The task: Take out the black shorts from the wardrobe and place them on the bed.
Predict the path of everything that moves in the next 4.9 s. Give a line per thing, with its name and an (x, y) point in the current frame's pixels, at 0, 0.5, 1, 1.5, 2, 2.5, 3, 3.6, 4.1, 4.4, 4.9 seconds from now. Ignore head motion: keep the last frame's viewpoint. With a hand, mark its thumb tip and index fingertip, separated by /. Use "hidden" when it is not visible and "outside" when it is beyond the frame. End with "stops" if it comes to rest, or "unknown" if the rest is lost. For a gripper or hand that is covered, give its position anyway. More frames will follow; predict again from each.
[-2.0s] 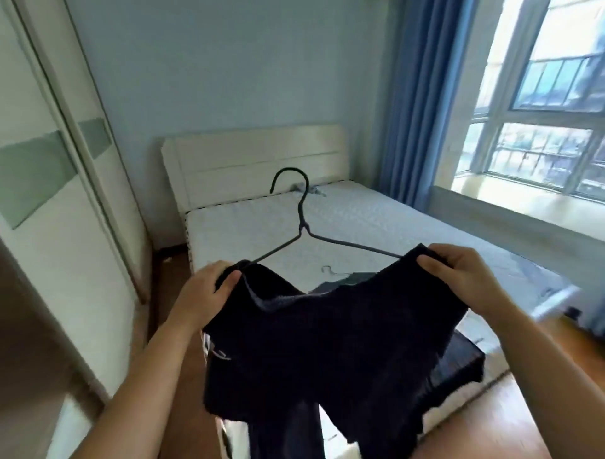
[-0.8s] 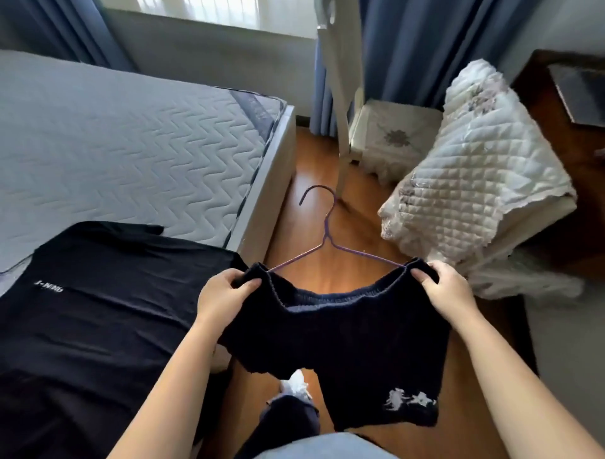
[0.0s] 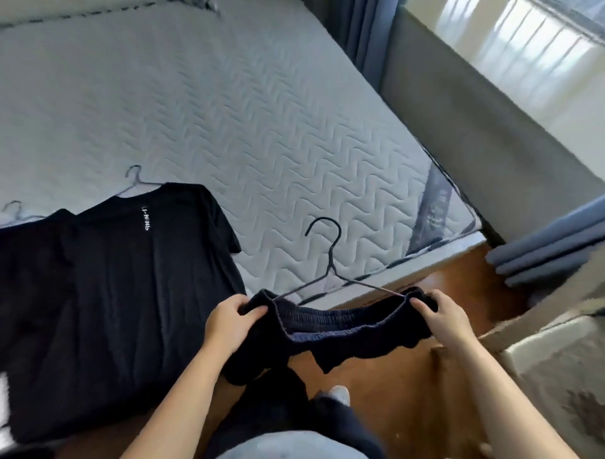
black shorts on a hanger: (331, 348) (304, 287) (293, 260) (282, 226) (284, 226) (273, 217) (273, 217) (273, 217) (273, 217) (273, 217) hidden
left hand: (265, 305)/(258, 311) (230, 239)/(226, 239) (223, 201)/(217, 205) (223, 169)/(220, 176) (222, 171)/(219, 178) (226, 182)/(224, 180) (233, 275)/(236, 270) (249, 407)/(256, 400) unknown
right hand: (411, 298)/(416, 302) (352, 216)/(349, 216) (314, 180)/(313, 181) (299, 152)/(298, 152) (297, 155)/(297, 154) (321, 180)/(319, 176) (348, 230)/(346, 228) (357, 255)/(358, 259) (237, 408)/(241, 418) (158, 430)/(164, 436) outside

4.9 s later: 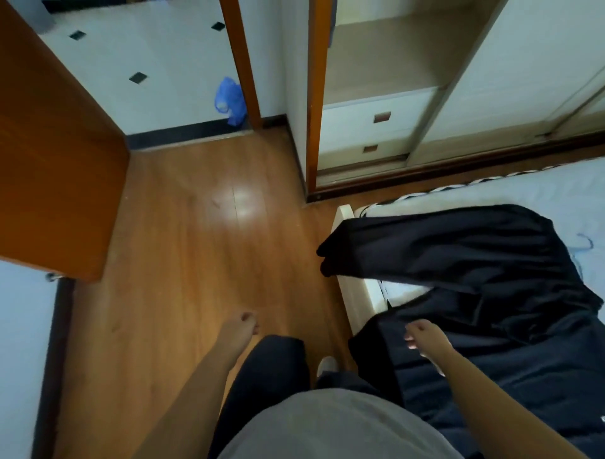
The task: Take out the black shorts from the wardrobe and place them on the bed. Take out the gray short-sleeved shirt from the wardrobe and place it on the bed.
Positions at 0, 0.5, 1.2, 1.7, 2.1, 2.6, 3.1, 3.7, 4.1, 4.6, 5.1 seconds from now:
gray short-sleeved shirt on a hanger: hidden hidden outside outside outside outside outside outside outside (417, 105) (277, 380)
left hand: (254, 313)/(260, 317) (242, 99)/(247, 100) outside outside outside outside outside outside outside outside (293, 239)/(304, 242)
right hand: (408, 331)/(404, 339) (345, 116)/(340, 113) outside outside outside outside outside outside outside outside outside

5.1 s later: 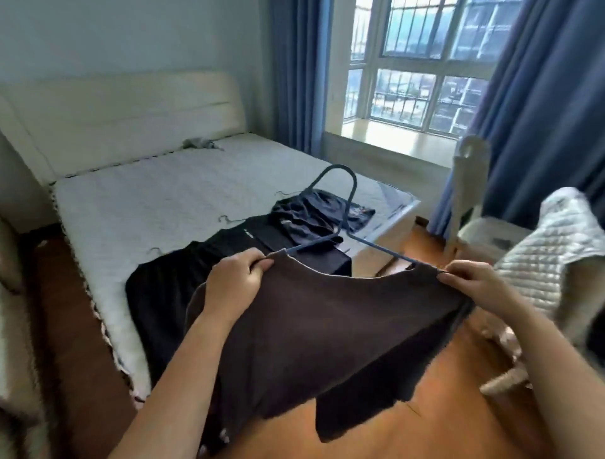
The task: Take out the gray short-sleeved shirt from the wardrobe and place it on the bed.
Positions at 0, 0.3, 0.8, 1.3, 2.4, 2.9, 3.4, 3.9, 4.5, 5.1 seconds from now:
gray short-sleeved shirt on a hanger: (331, 336) (440, 384) (436, 354) (412, 281) (383, 204) (395, 196) (387, 206) (372, 221) (348, 219) (351, 221)
left hand: (270, 254)/(266, 260) (390, 303)/(385, 307) (407, 245)/(406, 249) (397, 205)/(398, 208) (375, 154)/(377, 157) (371, 156)/(374, 156) (353, 166)/(356, 166) (337, 188)/(339, 188) (312, 188)/(313, 190) (312, 189)/(313, 191)
right hand: (436, 280)/(441, 288) (581, 346)/(589, 350) (541, 277)/(545, 276) (490, 215)/(492, 211) (418, 147)/(420, 148) (404, 143)/(406, 143) (389, 160)/(389, 159) (374, 174)/(372, 176) (350, 173)/(349, 175) (348, 174)/(348, 174)

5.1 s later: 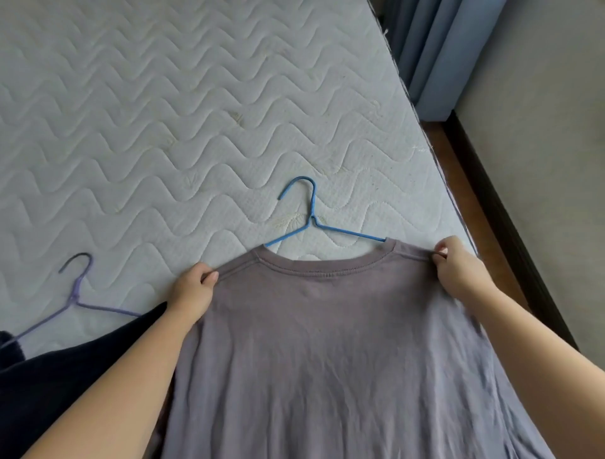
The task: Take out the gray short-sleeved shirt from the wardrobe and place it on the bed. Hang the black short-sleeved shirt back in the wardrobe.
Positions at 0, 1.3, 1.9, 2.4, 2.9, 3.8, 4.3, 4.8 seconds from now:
gray short-sleeved shirt on a hanger: (336, 388) outside stops
right hand: (435, 254)/(436, 248) outside unknown

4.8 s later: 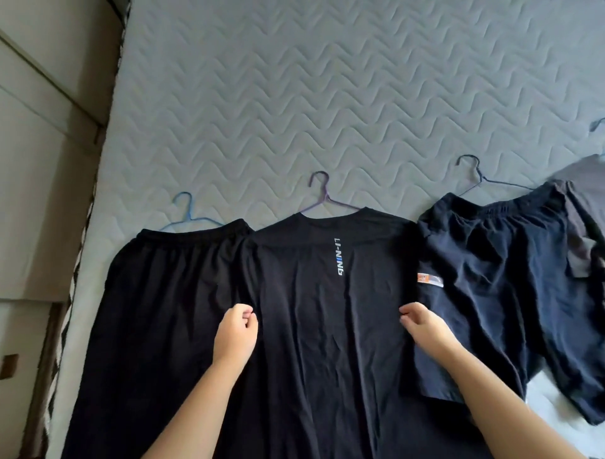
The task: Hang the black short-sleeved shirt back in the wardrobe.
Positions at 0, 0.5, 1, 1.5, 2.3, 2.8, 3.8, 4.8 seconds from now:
black Li-Ning short-sleeved shirt on a hanger: (331, 345) (335, 306) (338, 307) (321, 326) outside outside outside outside
left hand: (250, 314)/(252, 309) (263, 235)/(257, 229) (263, 225)/(258, 228) (230, 257)/(227, 265) outside outside unknown
right hand: (401, 320)/(398, 313) (379, 222)/(384, 209) (386, 224)/(391, 222) (381, 244)/(385, 243) (367, 404)/(359, 396) outside outside outside

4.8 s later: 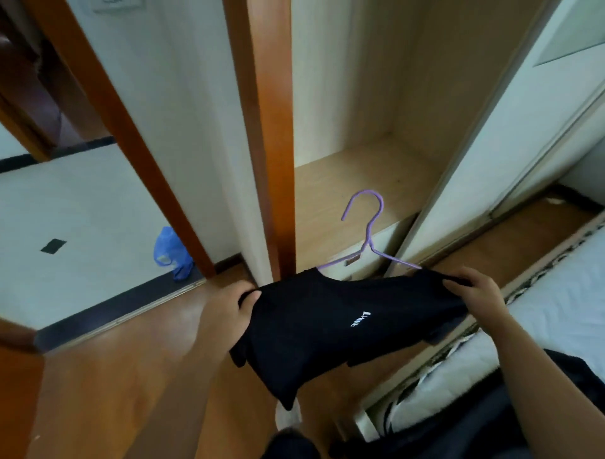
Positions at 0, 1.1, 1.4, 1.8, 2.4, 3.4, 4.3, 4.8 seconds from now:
black Li-Ning short-sleeved shirt on a hanger: (336, 326) (509, 225) (535, 103) outside outside outside outside outside
left hand: (255, 288)/(256, 290) (373, 95)/(362, 68) outside unknown
right hand: (443, 283)/(445, 288) (530, 155)/(509, 171) (519, 11)/(481, 54) outside outside outside (469, 219)/(466, 216) outside

